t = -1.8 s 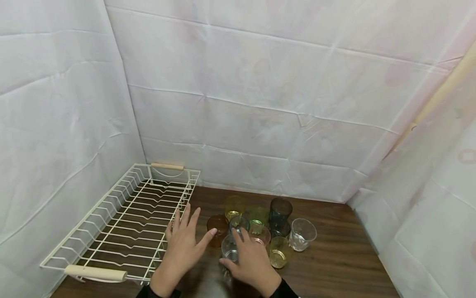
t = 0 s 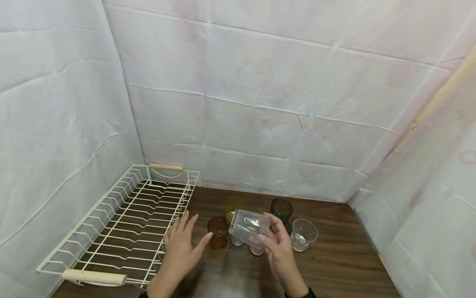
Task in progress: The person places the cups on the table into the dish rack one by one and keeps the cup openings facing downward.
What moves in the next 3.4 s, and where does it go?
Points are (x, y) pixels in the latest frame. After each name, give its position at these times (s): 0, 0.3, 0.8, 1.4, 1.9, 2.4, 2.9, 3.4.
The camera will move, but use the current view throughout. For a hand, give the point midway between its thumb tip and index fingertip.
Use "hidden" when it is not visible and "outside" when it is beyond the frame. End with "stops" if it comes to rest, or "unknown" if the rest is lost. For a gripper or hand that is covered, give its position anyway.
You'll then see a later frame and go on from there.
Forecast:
tall clear cup: (249, 228) (260, 224) (269, 221) (260, 222) (254, 226) (252, 227) (248, 230) (216, 210)
left hand: (202, 226) (202, 228) (203, 228) (235, 219) (260, 218) (261, 222) (257, 224) (222, 204)
right hand: (260, 226) (269, 222) (278, 221) (267, 221) (262, 227) (260, 228) (258, 231) (288, 228)

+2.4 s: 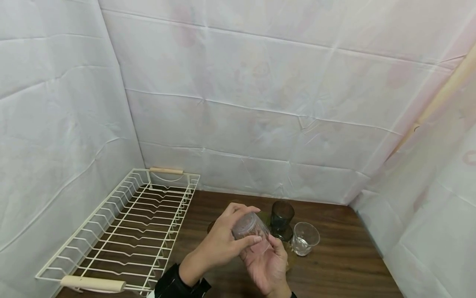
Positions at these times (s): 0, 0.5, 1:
tall clear cup: (251, 231) (248, 235) (216, 214)
left hand: (261, 226) (256, 228) (221, 208)
right hand: (260, 232) (258, 235) (288, 232)

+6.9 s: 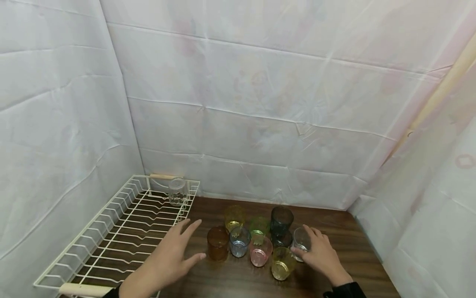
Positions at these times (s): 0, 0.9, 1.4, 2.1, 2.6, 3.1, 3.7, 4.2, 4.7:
clear faceted cup: (300, 243) (301, 243) (302, 242) (315, 237) (314, 232) (299, 234) (292, 232) (279, 235) (262, 241)
left hand: (201, 240) (198, 253) (196, 254) (191, 253) (189, 255) (191, 259) (194, 259) (225, 243) (262, 235)
right hand: (297, 239) (301, 239) (301, 239) (319, 235) (327, 233) (311, 236) (302, 233) (288, 234) (271, 239)

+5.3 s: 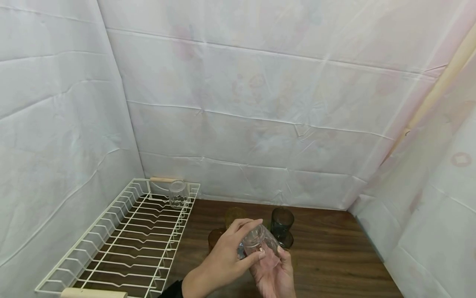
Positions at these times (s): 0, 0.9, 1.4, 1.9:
clear faceted cup: (260, 244) (255, 247) (247, 240) (217, 222)
left hand: (263, 239) (260, 241) (251, 235) (220, 216)

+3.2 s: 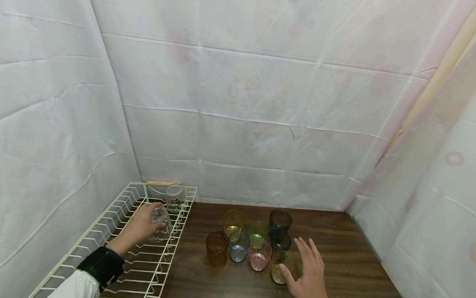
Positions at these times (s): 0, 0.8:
clear faceted cup: (161, 222) (171, 212)
left hand: (160, 216) (167, 208)

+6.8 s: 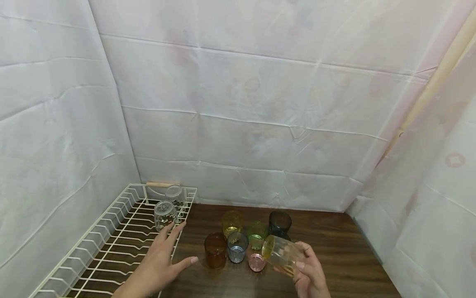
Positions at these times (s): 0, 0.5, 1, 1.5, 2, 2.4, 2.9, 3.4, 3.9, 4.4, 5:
pale yellow cup: (283, 254) (288, 252) (287, 254) (274, 260) (258, 267) (258, 269) (258, 269) (252, 268) (230, 257) (179, 238) (145, 238)
left hand: (189, 242) (192, 244) (203, 251) (244, 254) (267, 264) (266, 264) (265, 268) (257, 266) (235, 254) (181, 235) (146, 232)
right hand: (296, 255) (297, 254) (295, 256) (279, 265) (269, 276) (269, 274) (268, 277) (256, 272) (262, 264) (274, 260) (286, 260)

